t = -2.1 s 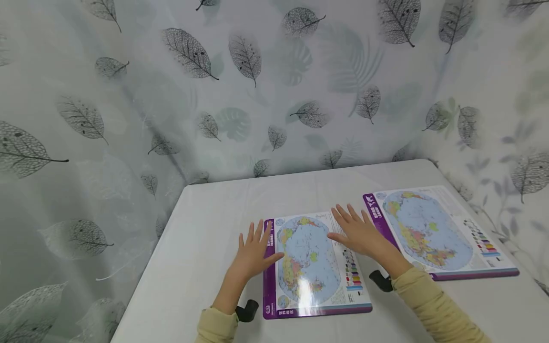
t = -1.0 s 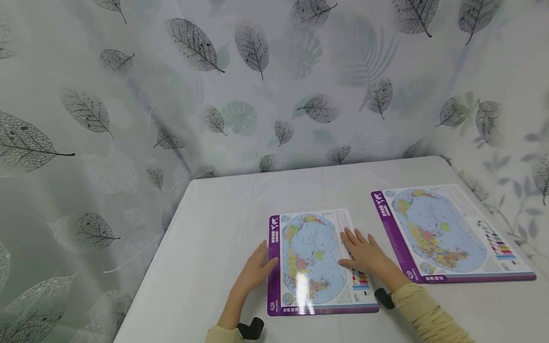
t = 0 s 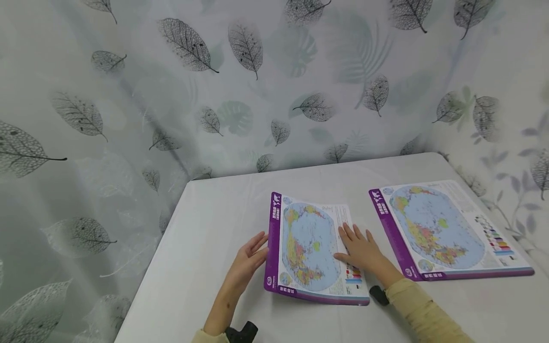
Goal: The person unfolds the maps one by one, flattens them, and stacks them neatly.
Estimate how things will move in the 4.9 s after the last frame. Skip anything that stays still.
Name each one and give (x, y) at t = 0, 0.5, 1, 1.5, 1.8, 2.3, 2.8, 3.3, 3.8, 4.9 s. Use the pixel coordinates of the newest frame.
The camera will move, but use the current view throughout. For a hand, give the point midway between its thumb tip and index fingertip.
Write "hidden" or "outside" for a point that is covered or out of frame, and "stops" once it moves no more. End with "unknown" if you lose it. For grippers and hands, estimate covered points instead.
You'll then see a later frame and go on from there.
purple-edged folding world map: (314, 250) (315, 245) (314, 226) (304, 221) (305, 223) (323, 222) (343, 217) (344, 226) (339, 221) (298, 216)
left hand: (269, 241) (272, 245) (277, 231) (267, 227) (253, 228) (237, 241) (330, 256) (347, 259) (346, 263) (302, 256)

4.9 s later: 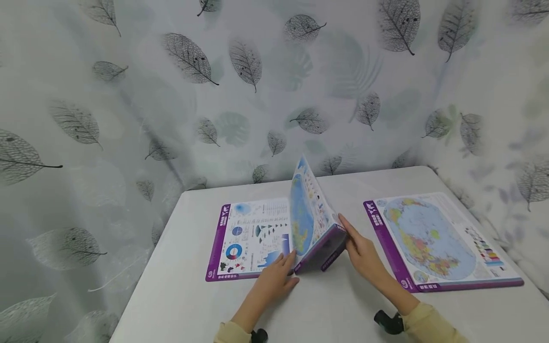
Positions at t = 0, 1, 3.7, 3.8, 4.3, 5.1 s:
purple-edged folding world map: (296, 224) (279, 206) (296, 214) stops
purple-edged folding world map: (436, 240) (436, 240) (448, 238) (449, 232) (460, 206) (396, 178)
left hand: (299, 265) (265, 257) unknown
right hand: (346, 226) (345, 226) (525, 253) (528, 241) (526, 203) (466, 196)

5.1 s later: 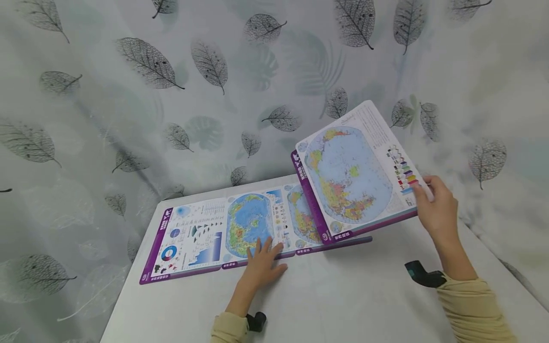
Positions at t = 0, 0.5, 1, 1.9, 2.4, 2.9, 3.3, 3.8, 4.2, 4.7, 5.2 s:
purple-edged folding world map: (356, 173) (316, 201) (302, 216) (299, 220) (288, 224) (275, 227) (296, 216) (322, 196) (309, 206) (302, 217) (302, 217)
left hand: (287, 254) (280, 238) (270, 244) (269, 251) (270, 251) (274, 258) (264, 248) (229, 244) (194, 255) (188, 264) (289, 255)
right hand: (422, 182) (371, 208) (355, 223) (331, 209) (275, 257) (284, 259) (304, 225) (356, 201) (355, 218) (348, 250) (387, 236)

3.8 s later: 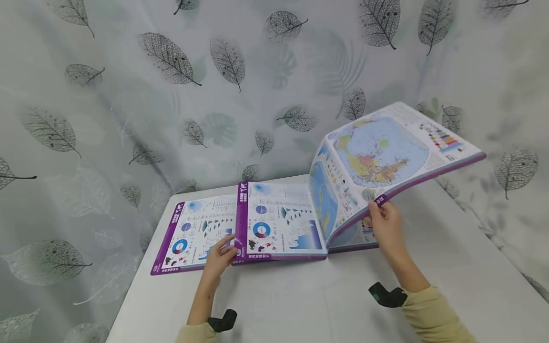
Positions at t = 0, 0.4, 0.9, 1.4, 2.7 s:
purple-edged folding world map: (335, 200) (321, 209) (313, 219) (312, 220) hidden
left hand: (238, 243) (203, 250) (197, 259) (297, 257) unknown
right hand: (371, 207) (368, 225) (359, 257) (401, 246) unknown

